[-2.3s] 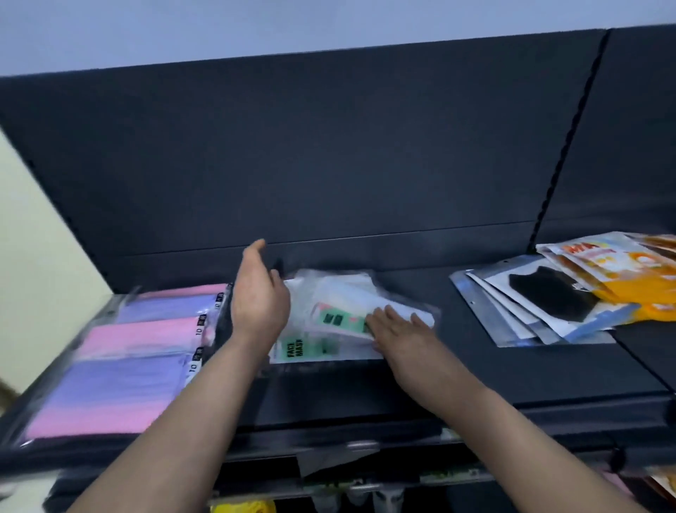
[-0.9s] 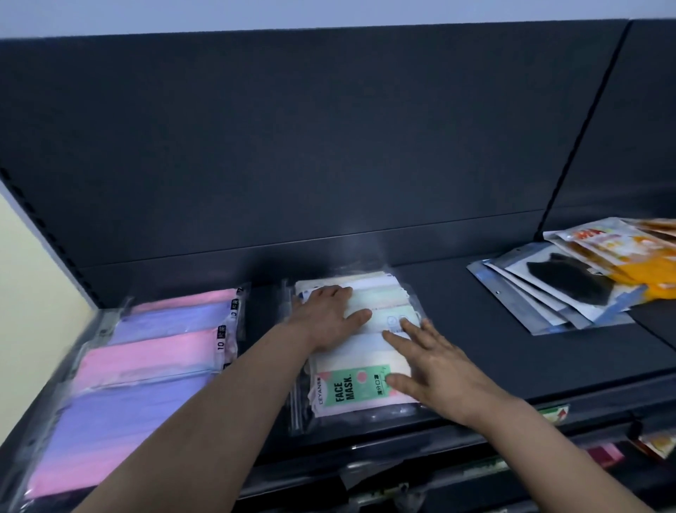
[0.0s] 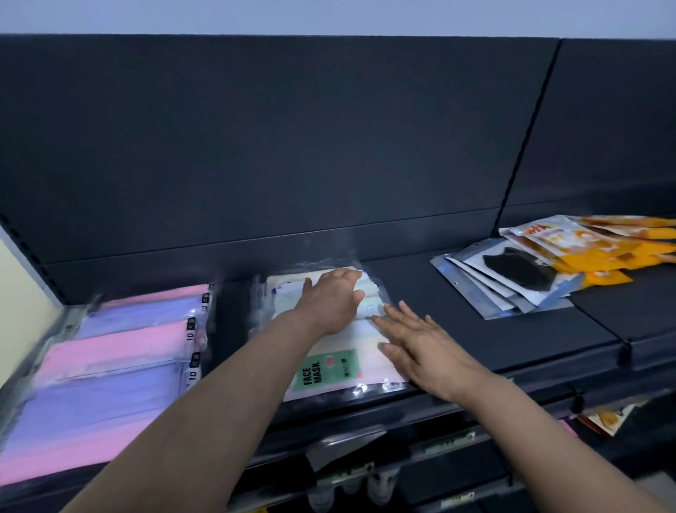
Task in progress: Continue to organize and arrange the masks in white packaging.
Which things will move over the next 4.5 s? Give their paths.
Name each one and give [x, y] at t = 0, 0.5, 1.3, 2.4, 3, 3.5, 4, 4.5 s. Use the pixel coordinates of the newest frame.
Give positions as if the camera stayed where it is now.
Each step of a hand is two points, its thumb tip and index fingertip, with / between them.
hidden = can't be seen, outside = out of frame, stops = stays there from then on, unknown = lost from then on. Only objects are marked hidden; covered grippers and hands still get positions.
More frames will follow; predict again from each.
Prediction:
white face mask pack with green label: [333, 365] [309, 365] stops
black mask pack: [520, 271] [520, 271] [520, 271] [607, 258] [552, 264] [508, 275] [488, 273] [490, 268]
black mask pack: hidden hidden hidden hidden [613, 242] [592, 250] [587, 253] [577, 261]
left hand: [359, 288]/[358, 268] [462, 290]/[453, 274] [441, 284]/[430, 269] [590, 276]/[580, 241] [518, 299]/[514, 280] [523, 293]/[504, 273] [513, 287]/[487, 270] [522, 276]/[498, 261]
right hand: [382, 342]/[371, 310] [516, 300]/[494, 277] [502, 278]/[497, 256] [629, 245]/[602, 233] [588, 253]/[563, 240] [566, 275]/[560, 250] [587, 277]/[569, 255] [588, 277]/[576, 266]

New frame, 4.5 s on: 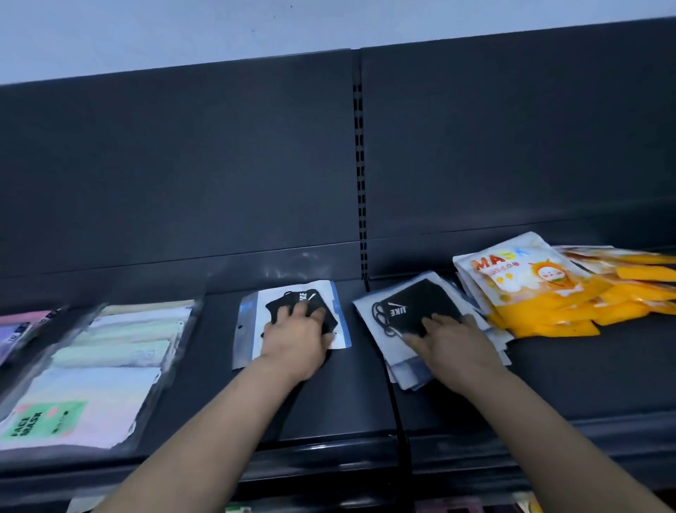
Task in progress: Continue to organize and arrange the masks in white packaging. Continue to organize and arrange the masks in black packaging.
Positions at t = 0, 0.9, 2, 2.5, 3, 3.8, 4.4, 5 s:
black mask pack: [290, 317] [296, 297] stops
black mask pack: [414, 315] [431, 315] [293, 345] [284, 342] [293, 320] stops
black mask pack: hidden [478, 328] [424, 326] [422, 348] [439, 357] [461, 330] [316, 364] [298, 364]
black mask pack: hidden hidden hidden hidden [399, 295] [399, 295] [411, 313] [425, 333]
yellow cartoon mask pack: [528, 280] [528, 280] [528, 280] [528, 280] [469, 286] [508, 289] stops
left hand: [329, 330]/[323, 308] [469, 358]/[445, 334] [297, 383]/[313, 344] [291, 370]/[303, 346] [419, 368]/[425, 335] [419, 346]/[450, 316] [297, 413]/[314, 357] [285, 362]/[235, 321]
right hand: [409, 339]/[419, 320] [515, 335]/[495, 309] [398, 344]/[412, 318] [410, 383]/[418, 340] [462, 328]/[447, 296] [508, 338]/[471, 315] [402, 356]/[409, 317] [356, 356]/[351, 327]

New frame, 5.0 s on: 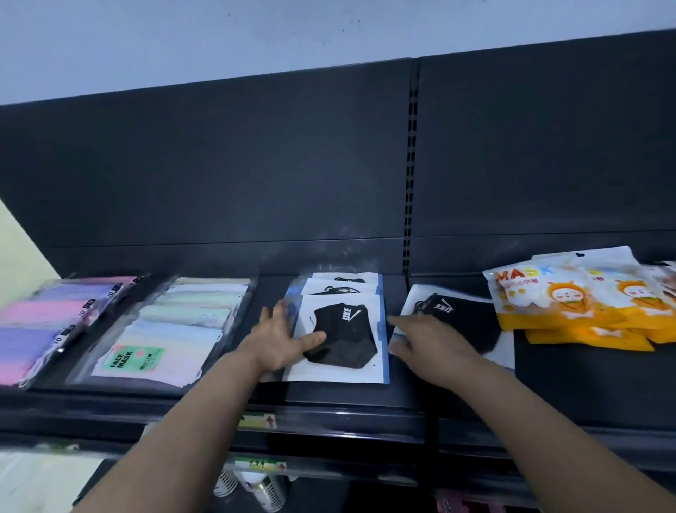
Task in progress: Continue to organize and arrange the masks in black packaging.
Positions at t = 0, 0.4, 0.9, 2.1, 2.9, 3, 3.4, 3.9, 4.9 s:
black mask pack: [340, 336] [343, 338] [343, 303] stops
black mask pack: [462, 323] [462, 323] [457, 335] [419, 306] [341, 353] [341, 357] [339, 358] [343, 367] [328, 359]
yellow cartoon mask pack: [551, 296] [551, 296] [551, 296] [551, 296] [551, 296] [551, 296] [551, 296] [551, 296] [615, 317]
left hand: [327, 337]/[285, 299] [330, 354]/[302, 324] [426, 342]/[425, 330] [406, 318]/[432, 284] [324, 367]/[304, 341] [326, 372]/[302, 346] [318, 380]/[293, 350] [363, 343]/[362, 332] [627, 314]/[600, 289]
right hand: [392, 339]/[389, 314] [364, 350]/[372, 322] [490, 366]/[472, 338] [492, 341]/[470, 309] [355, 384]/[368, 345] [358, 385]/[371, 348] [362, 388]/[371, 354] [438, 385]/[427, 361] outside/[672, 296]

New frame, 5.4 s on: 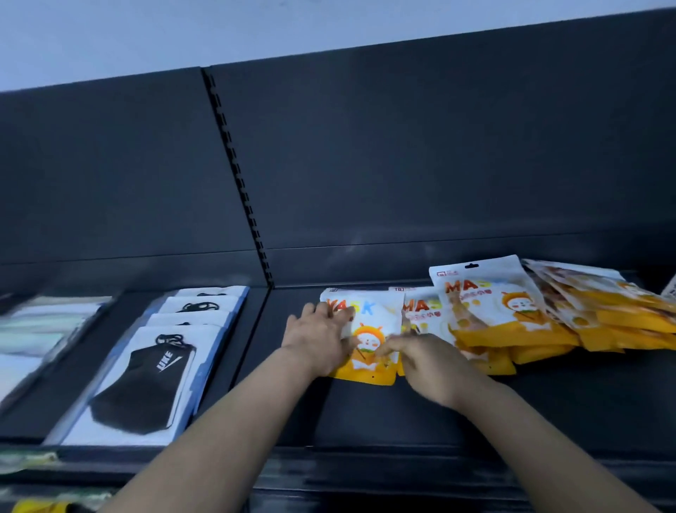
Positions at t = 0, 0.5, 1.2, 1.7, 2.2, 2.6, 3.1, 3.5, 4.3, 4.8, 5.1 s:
yellow cartoon mask pack: [364, 335] [350, 353] [322, 332] [324, 313] [326, 296] stops
yellow cartoon mask pack: [435, 320] [435, 320] [434, 331] [430, 352] [438, 378] [446, 380] [322, 340] [323, 345] [318, 319] stops
yellow cartoon mask pack: [496, 301] [496, 301] [496, 301] [496, 301] [496, 301] [496, 301] [461, 303] [450, 307] [316, 369] [305, 384] [311, 386]
left hand: [360, 333]/[349, 302] [327, 344]/[337, 318] [303, 346]/[300, 325] [291, 341]/[318, 306] [365, 351]/[393, 320] [406, 353]/[427, 348] [281, 386]/[297, 365] [313, 376]/[328, 329] [249, 321]/[257, 302] [289, 433]/[292, 345] [295, 382]/[298, 327]
right hand: [410, 355]/[372, 352] [394, 359]/[370, 348] [400, 350]/[396, 316] [400, 379]/[400, 363] [486, 395]/[465, 380] [492, 396]/[481, 360] [407, 338]/[434, 294] [410, 345]/[440, 302] [312, 412]/[315, 375] [308, 414]/[315, 361] [326, 385]/[329, 347]

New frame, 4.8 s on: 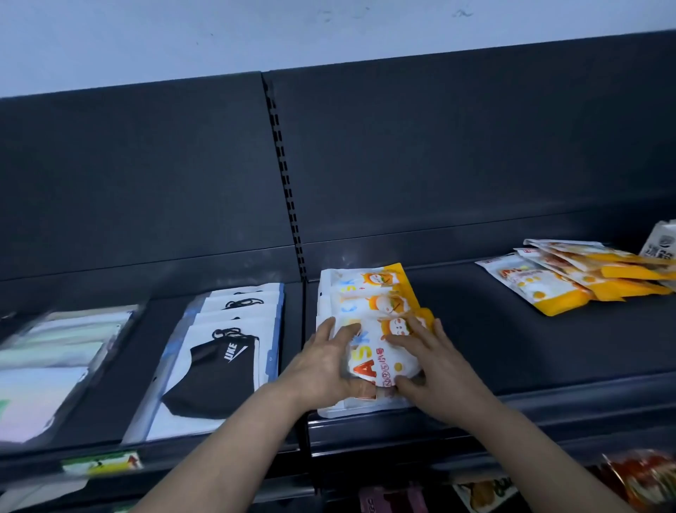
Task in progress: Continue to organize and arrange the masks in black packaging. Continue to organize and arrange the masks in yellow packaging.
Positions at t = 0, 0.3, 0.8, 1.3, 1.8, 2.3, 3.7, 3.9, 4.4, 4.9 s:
yellow cartoon mask pack: [536, 283] [536, 283] [536, 283] [547, 282] [509, 291] [484, 283] [458, 260] stops
yellow cartoon mask pack: hidden hidden [597, 254] [597, 254] [585, 265] [564, 242] [491, 298] [488, 291] [496, 291] [484, 272]
yellow cartoon mask pack: hidden hidden hidden hidden hidden hidden [620, 268] [614, 267] [581, 240] [533, 306]
left hand: [381, 393]/[360, 320] [375, 350]/[363, 304] [478, 310]/[472, 285] [551, 294]/[551, 277] [535, 301]/[518, 281] [518, 294]/[502, 269] [507, 318]/[506, 289] [507, 313]/[503, 284] [490, 294]/[483, 251] [519, 348]/[517, 311]
right hand: [392, 377]/[386, 331] [406, 347]/[400, 316] [555, 301]/[541, 283] [573, 270]/[578, 248] [598, 282]/[598, 254] [617, 246]/[601, 220] [579, 284]/[583, 268] [591, 296]/[590, 267] [613, 283]/[590, 253] [556, 325]/[532, 307]

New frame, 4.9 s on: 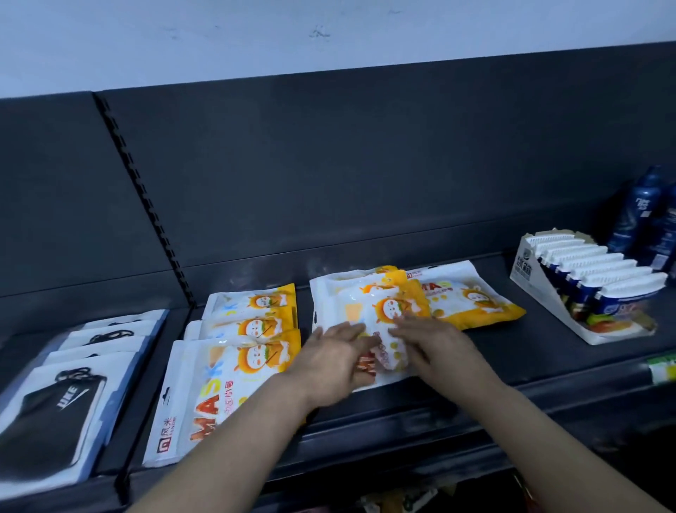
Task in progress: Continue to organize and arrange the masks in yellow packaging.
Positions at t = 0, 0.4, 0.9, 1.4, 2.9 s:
yellow cartoon mask pack: [378, 330] [379, 329] [394, 331] [392, 308] [371, 304]
yellow cartoon mask pack: [463, 296] [463, 295] [490, 281] [433, 356] [394, 347]
left hand: [373, 372]/[379, 332] [379, 370]/[387, 328] [385, 361]/[390, 321] [319, 313]/[317, 293] [380, 346]/[323, 293]
right hand: [408, 346]/[388, 329] [440, 316]/[444, 280] [475, 306]/[476, 281] [456, 356]/[412, 346] [394, 354]/[395, 280]

